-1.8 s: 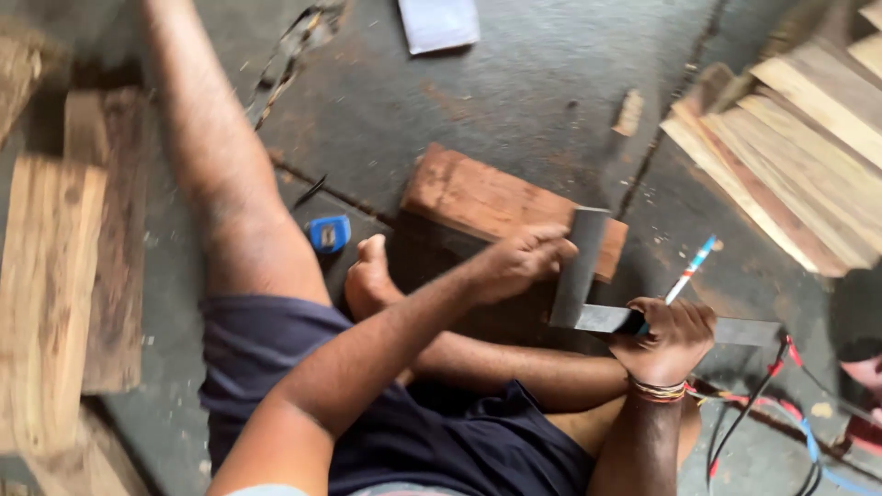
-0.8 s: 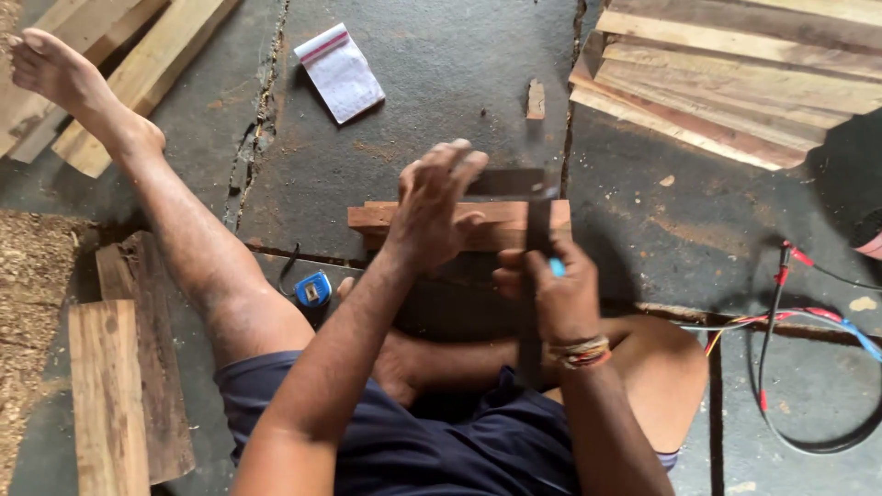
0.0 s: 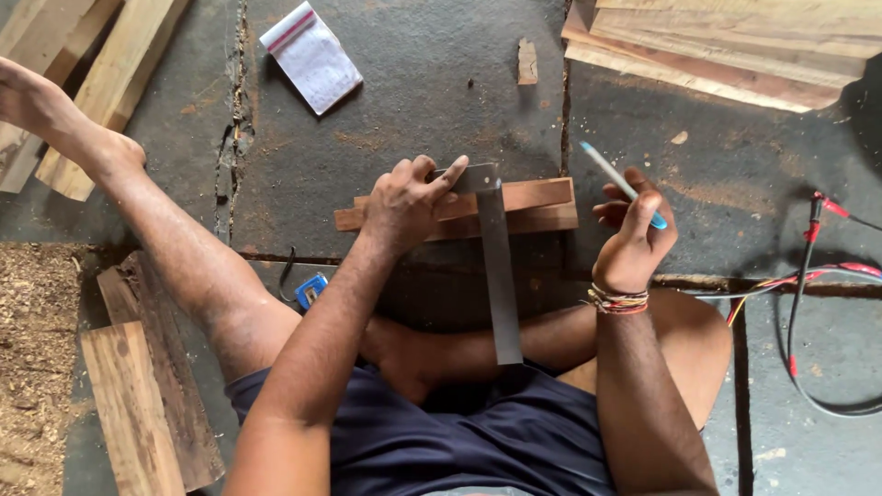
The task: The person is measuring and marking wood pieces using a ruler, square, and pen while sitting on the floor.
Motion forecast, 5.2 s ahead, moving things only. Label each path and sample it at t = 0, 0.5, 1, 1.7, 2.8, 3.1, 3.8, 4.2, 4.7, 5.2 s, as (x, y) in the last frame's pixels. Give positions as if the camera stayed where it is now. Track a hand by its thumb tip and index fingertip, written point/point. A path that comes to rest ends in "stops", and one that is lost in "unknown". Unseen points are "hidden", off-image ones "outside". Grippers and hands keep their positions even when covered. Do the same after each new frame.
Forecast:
metal try square: (495, 237) (494, 233) (498, 231) (453, 158) (415, 169) (383, 182) (395, 165) stops
blue and white pen: (622, 185) (584, 190) (538, 255) (577, 181) (486, 190) (491, 183) (493, 178) (491, 172) (492, 173) (482, 179)
left hand: (455, 197)/(467, 159) (452, 191)/(460, 158) (453, 188)/(465, 155) (462, 249)/(461, 246) (470, 236)/(481, 269) (446, 235)/(441, 210) (471, 230)/(454, 214) (480, 233)/(454, 210) stops
right hand: (654, 199)/(633, 171) (590, 191)/(590, 178) (521, 240)/(529, 243) (560, 199)/(570, 179) (477, 236)/(469, 212) (494, 225)/(476, 204) (486, 234)/(483, 200) (486, 231)/(479, 201) (485, 233)/(482, 199) (475, 235)/(471, 195)

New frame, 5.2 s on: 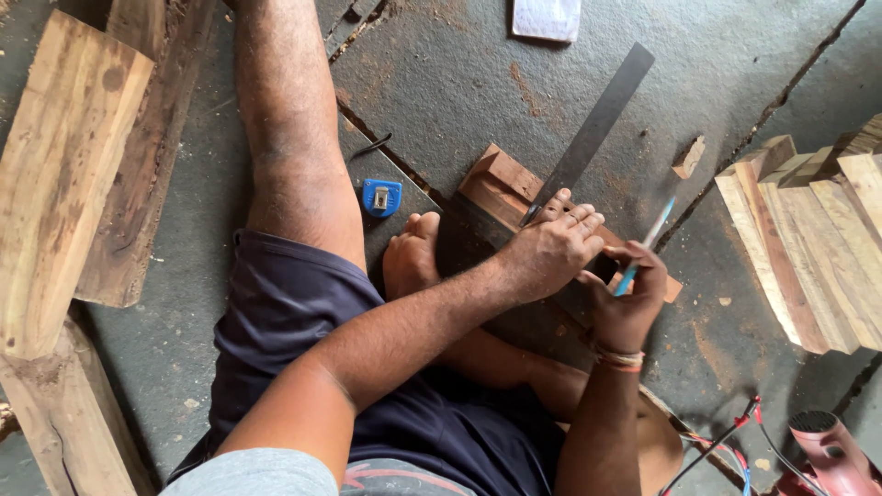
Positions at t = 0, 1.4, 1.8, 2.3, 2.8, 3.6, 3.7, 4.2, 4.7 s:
metal try square: (573, 161) (602, 215) (633, 416) (690, 422) (685, 429) (654, 407) (654, 407) (570, 368) (560, 239)
blue and white pen: (645, 247) (720, 337) (696, 417) (721, 443) (715, 444) (691, 420) (692, 418) (634, 344) (611, 288)
reddish wooden plank: (562, 207) (562, 207) (562, 207) (533, 275) (554, 225) (527, 259) (537, 255) (544, 239) (544, 239)
left hand: (588, 279)/(591, 240) (613, 310)/(636, 279) (643, 356)/(631, 350) (533, 290)/(586, 275) (604, 289)/(585, 227) (514, 293)/(577, 258) (523, 290)/(580, 252) (520, 336)/(561, 336) (497, 264)/(523, 260)
right hand: (577, 271)/(625, 249) (672, 331)/(707, 316) (672, 395)/(671, 407) (717, 427)/(704, 429) (712, 427)/(700, 427) (681, 405)/(674, 409) (660, 414)/(677, 408) (599, 350)/(620, 348) (571, 286)/(610, 279)

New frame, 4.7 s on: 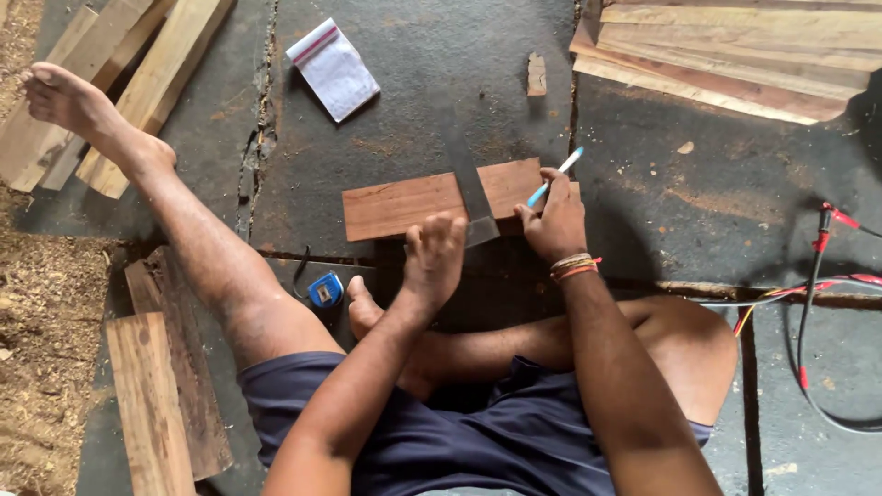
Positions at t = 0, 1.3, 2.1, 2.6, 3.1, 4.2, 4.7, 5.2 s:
metal try square: (470, 186) (481, 174) (481, 173) (482, 177) (485, 173) (418, 196) (457, 191) (424, 197)
blue and white pen: (555, 176) (548, 188) (547, 191) (548, 196) (515, 193) (568, 207) (509, 223) (523, 204)
left hand: (441, 246)/(453, 227) (460, 243)/(483, 203) (462, 244)/(485, 204) (461, 247)/(486, 206) (467, 246)/(488, 207) (436, 245)/(420, 221) (472, 240)/(489, 242) (478, 255)/(483, 249)
right hand: (518, 207)/(546, 171) (495, 248)/(537, 185) (495, 249)/(536, 187) (496, 251)/(538, 191) (503, 190)/(504, 176) (552, 203)/(554, 187) (490, 273)/(489, 228) (510, 249)/(510, 223)

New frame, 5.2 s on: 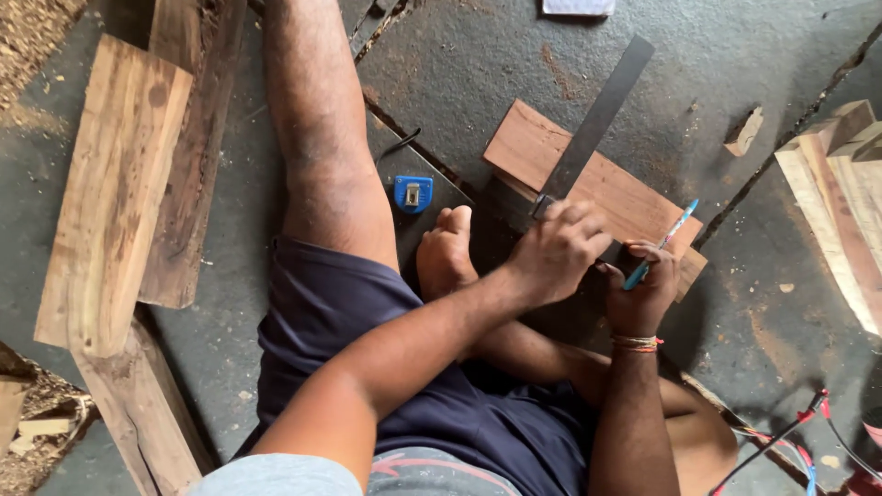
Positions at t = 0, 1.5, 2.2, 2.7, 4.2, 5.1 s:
metal try square: (577, 152) (574, 147) (588, 120) (600, 87) (451, 55) (459, 44)
blue and white pen: (660, 245) (674, 238) (589, 147) (580, 131) (723, 312) (717, 289)
reddish wooden plank: (593, 190) (593, 190) (593, 190) (593, 190) (593, 190) (626, 215)
left hand: (585, 255)/(587, 249) (597, 240)/(606, 225) (609, 243)/(611, 239) (602, 234)/(604, 229) (471, 118)/(490, 107) (557, 173)/(536, 132)
right hand: (599, 262)/(633, 250) (611, 263)/(649, 247) (575, 137)/(584, 139) (560, 131)/(569, 133) (703, 308)/(713, 298) (658, 283)/(710, 277)

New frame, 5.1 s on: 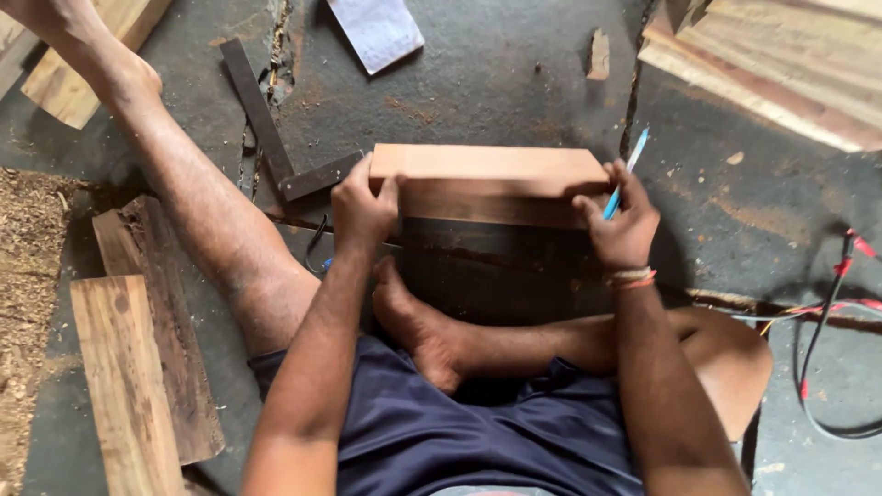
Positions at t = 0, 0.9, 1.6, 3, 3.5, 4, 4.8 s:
blue and white pen: (626, 174) (751, 194) (657, 194) (626, 181) (612, 208) (612, 203) (692, 219)
reddish wooden plank: (489, 168) (498, 134) (498, 134) (498, 134) (496, 190) (492, 190) (486, 181)
brown wooden plank: (496, 211) (496, 211) (529, 181) (509, 155) (516, 210) (512, 214) (493, 229)
left hand: (404, 175)/(372, 155) (387, 159)/(363, 146) (396, 184)/(389, 185) (479, 184)/(493, 87) (484, 223)/(499, 179) (498, 235)/(500, 176) (471, 303)/(478, 258)
right hand: (571, 202)/(613, 167) (744, 178)/(736, 192) (626, 186)/(640, 193) (597, 181)/(621, 160) (595, 223)/(608, 211) (587, 238)/(609, 199) (708, 194)/(678, 192)

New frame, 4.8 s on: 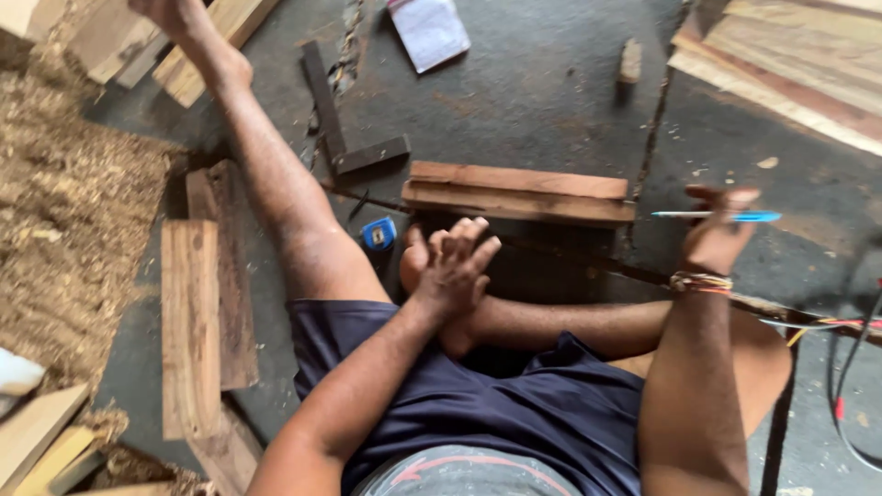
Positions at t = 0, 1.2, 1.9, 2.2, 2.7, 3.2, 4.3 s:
blue and white pen: (717, 215) (722, 198) (591, 183) (588, 180) (616, 137) (605, 145) (631, 143)
reddish wooden plank: (518, 179) (518, 179) (518, 179) (511, 181) (542, 117) (538, 111) (538, 111)
blue tape measure: (379, 233) (379, 233) (379, 233) (393, 240) (358, 184) (560, 166) (520, 190)
left hand: (489, 279)/(495, 235) (405, 267)/(386, 269) (377, 221)/(369, 212) (392, 260)/(386, 223) (371, 197)/(354, 164) (562, 184)/(555, 107) (518, 186)/(520, 188)
right hand: (730, 188)/(705, 190) (714, 179)/(704, 176) (550, 213)/(575, 166) (556, 196)/(572, 172) (599, 140)/(610, 122) (582, 163)/(585, 147) (605, 149)/(614, 142)

